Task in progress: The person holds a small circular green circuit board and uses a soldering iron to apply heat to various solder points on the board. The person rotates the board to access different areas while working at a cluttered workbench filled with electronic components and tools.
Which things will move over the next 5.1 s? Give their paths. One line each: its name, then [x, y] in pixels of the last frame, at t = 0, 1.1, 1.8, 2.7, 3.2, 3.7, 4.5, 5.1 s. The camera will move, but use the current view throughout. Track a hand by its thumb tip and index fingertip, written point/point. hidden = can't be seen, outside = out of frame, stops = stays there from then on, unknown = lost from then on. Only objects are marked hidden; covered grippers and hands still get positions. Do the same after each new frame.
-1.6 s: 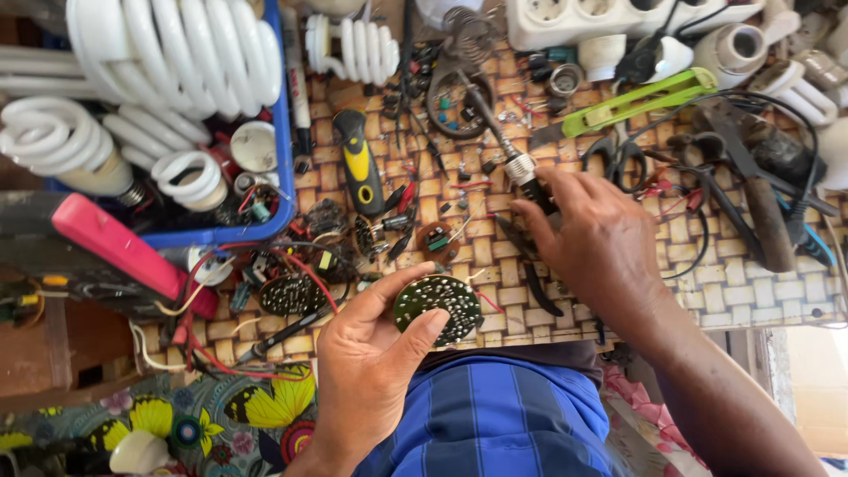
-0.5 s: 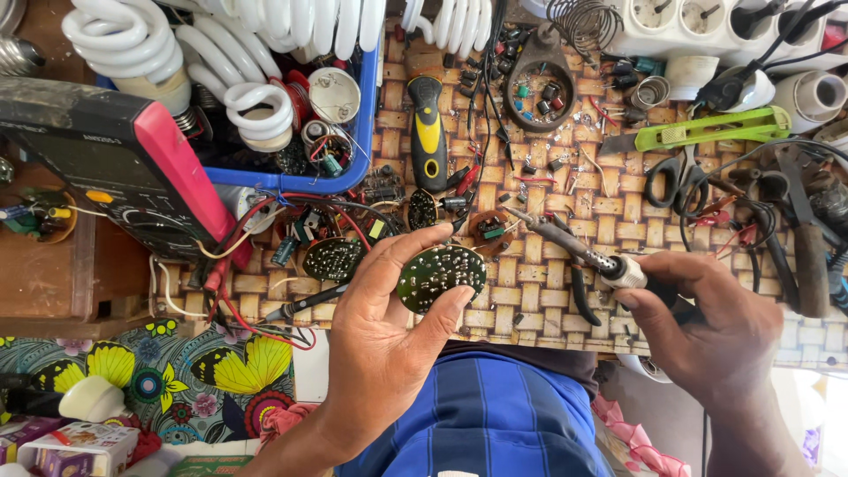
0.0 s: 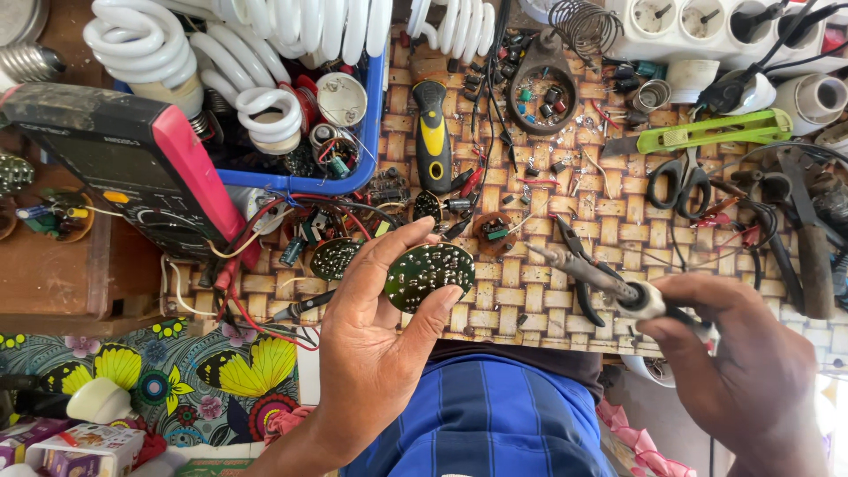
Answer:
soldering iron: [628, 294] [588, 307] [597, 307] [601, 306] stops
left hand: [449, 291]/[424, 228] [442, 303]/[425, 245] [449, 306]/[438, 249] [449, 301]/[441, 247] [451, 300]/[445, 244] stops
right hand: [649, 323]/[671, 287] [601, 335]/[632, 302] [599, 331]/[644, 308] [603, 329]/[647, 311] [603, 328]/[651, 309] stops

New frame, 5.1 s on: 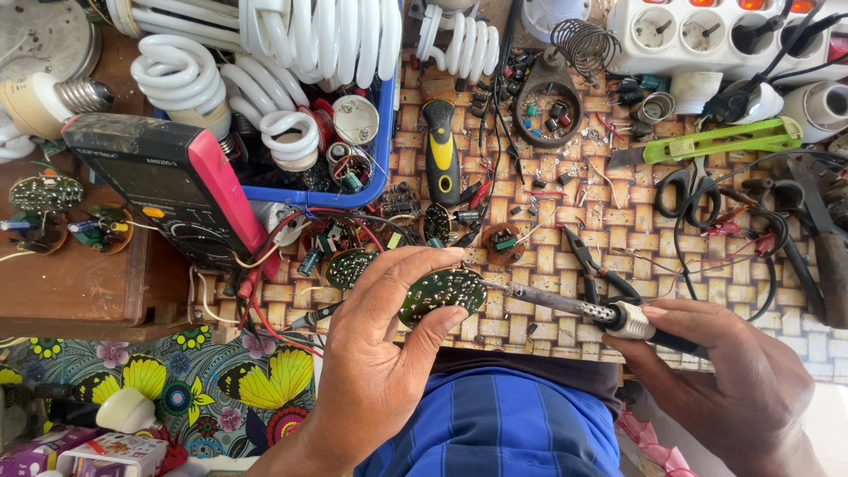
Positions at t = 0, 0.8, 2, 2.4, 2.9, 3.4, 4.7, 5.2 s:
round green circuit board: [441, 297] [445, 298] [458, 300] [460, 299] [460, 299] [461, 301] [463, 290] [462, 287]
right hand: [611, 335]/[661, 315] [612, 336]/[664, 316] [607, 352]/[651, 328] stops

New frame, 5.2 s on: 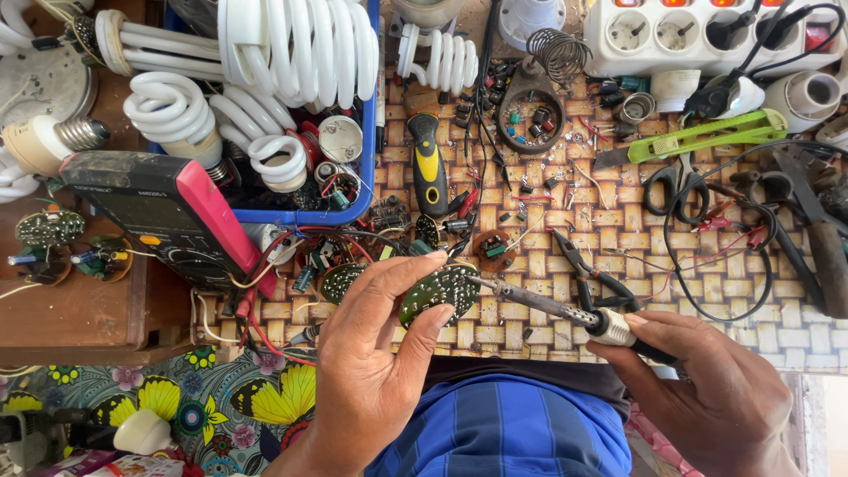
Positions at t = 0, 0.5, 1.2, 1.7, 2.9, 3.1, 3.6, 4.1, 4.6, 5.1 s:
round green circuit board: [440, 297] [431, 294] [421, 295] [416, 299] [419, 295] [422, 295] [427, 295] [431, 294] [436, 292] [441, 290]
soldering iron: [596, 322] [602, 325] [610, 327] [609, 327] [614, 322] [615, 321] [619, 318] stops
left hand: [439, 309]/[435, 264] [433, 302]/[436, 255] [423, 302]/[432, 252] [418, 305]/[430, 253] [421, 305]/[445, 255] [424, 302]/[449, 253] [428, 306]/[455, 260] [430, 304]/[460, 263] [438, 301]/[468, 260] [442, 298]/[470, 256]
right hand: [597, 349]/[641, 329] [599, 346]/[645, 327] [614, 336]/[657, 322] [610, 339]/[658, 326] [611, 340]/[660, 322] [616, 339]/[665, 320] [620, 345]/[666, 321] [623, 344]/[670, 320] stops

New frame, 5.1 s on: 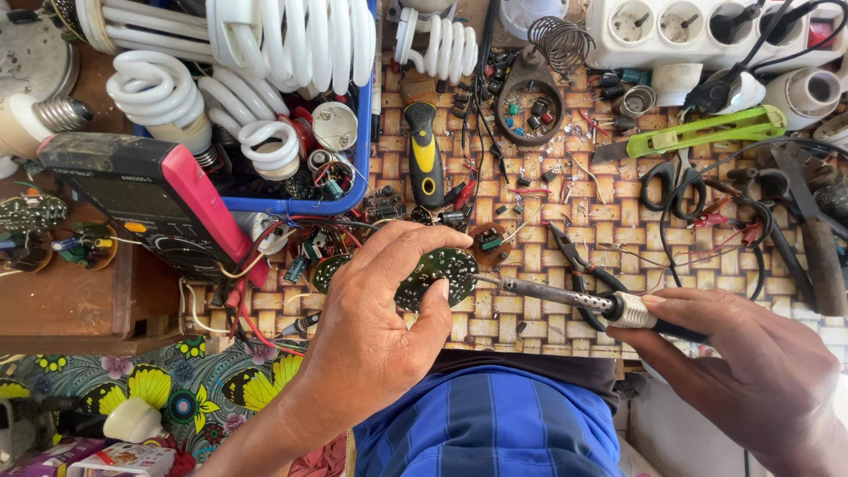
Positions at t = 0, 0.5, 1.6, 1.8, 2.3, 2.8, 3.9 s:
round green circuit board: [436, 281] [442, 280] [447, 283] [447, 282] [448, 285] stops
soldering iron: [615, 306] [614, 307] [614, 312] [614, 312] [622, 314] [638, 318] [647, 321]
left hand: [437, 289]/[466, 246] [440, 288]/[472, 247] [450, 290]/[466, 242] [452, 290]/[464, 242] [452, 292]/[468, 240] [454, 296]/[477, 251] [453, 295]/[485, 258]
right hand: [620, 334]/[665, 311] [623, 332]/[664, 313] [620, 335]/[660, 310] [619, 334]/[660, 310] [623, 338]/[670, 310] [642, 338]/[688, 313] [648, 348]/[699, 319]

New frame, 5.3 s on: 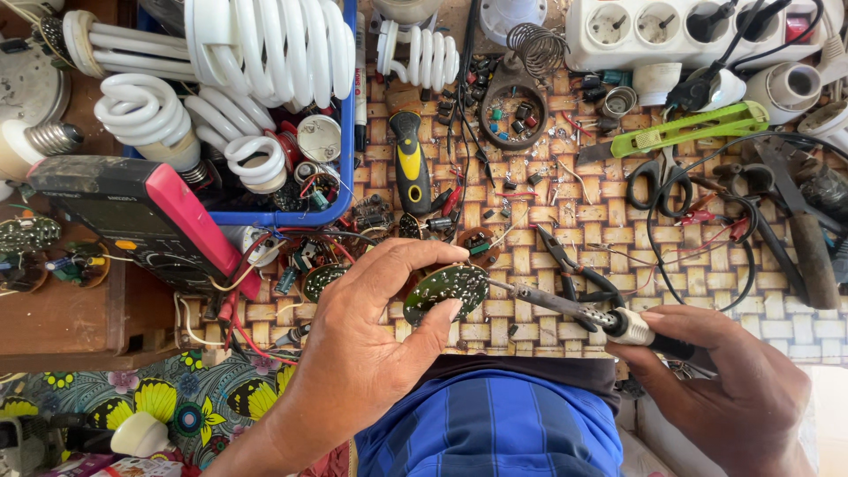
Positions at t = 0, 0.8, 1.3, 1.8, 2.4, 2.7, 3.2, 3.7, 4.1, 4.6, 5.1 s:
round green circuit board: [447, 294] [449, 306] [446, 306] [444, 304] [443, 300] [447, 302] [450, 305] [451, 310] [456, 309] stops
soldering iron: [615, 323] [606, 326] [607, 326] [612, 330] [623, 335] [614, 332] [607, 335] [606, 338] [604, 337] [602, 339] [596, 339]
left hand: [450, 302]/[461, 259] [454, 314]/[455, 271] [454, 315]/[452, 266] [450, 311]/[454, 262] [449, 309]/[453, 259] [454, 313]/[454, 263] [457, 314]/[455, 268] [460, 321]/[461, 264] [464, 322]/[458, 268] [466, 328]/[453, 274] [465, 325]/[454, 277]
right hand: [617, 347]/[659, 323] [608, 345]/[651, 323] [610, 348]/[653, 333] [614, 352]/[657, 337] [622, 354]/[671, 331] [610, 354]/[665, 333] [606, 354]/[652, 332] [604, 357]/[650, 332] [603, 358]/[650, 333] [604, 363]/[646, 338] [608, 372]/[644, 341]

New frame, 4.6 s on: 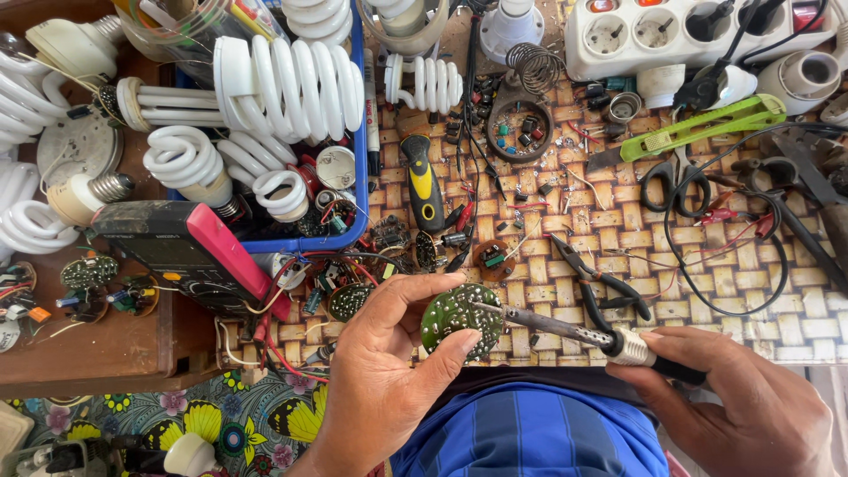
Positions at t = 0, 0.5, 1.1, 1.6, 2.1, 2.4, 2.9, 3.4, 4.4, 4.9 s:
round green circuit board: [462, 323] [465, 323] [461, 318] [468, 316] [468, 316] [472, 322] [465, 326] [451, 324] [457, 323] [496, 325]
soldering iron: [615, 343] [611, 344] [604, 342] [602, 341] [601, 342] [619, 337] [617, 332] [606, 305] [574, 307] [560, 299]
left hand: [472, 337]/[458, 286] [471, 334]/[458, 289] [471, 329]/[457, 286] [470, 328]/[457, 287] [463, 324]/[457, 289] [466, 331]/[457, 291] [450, 330]/[450, 283] [436, 329]/[428, 284] [440, 336]/[439, 289] [480, 348]/[478, 307]
right hand: [619, 367]/[660, 341] [625, 377]/[661, 344] [623, 376]/[648, 342] [620, 373]/[646, 340] [620, 375]/[642, 344] [634, 369]/[657, 336] [630, 362]/[650, 334] [621, 333]/[634, 304] [573, 333]/[587, 296] [531, 327]/[543, 319]

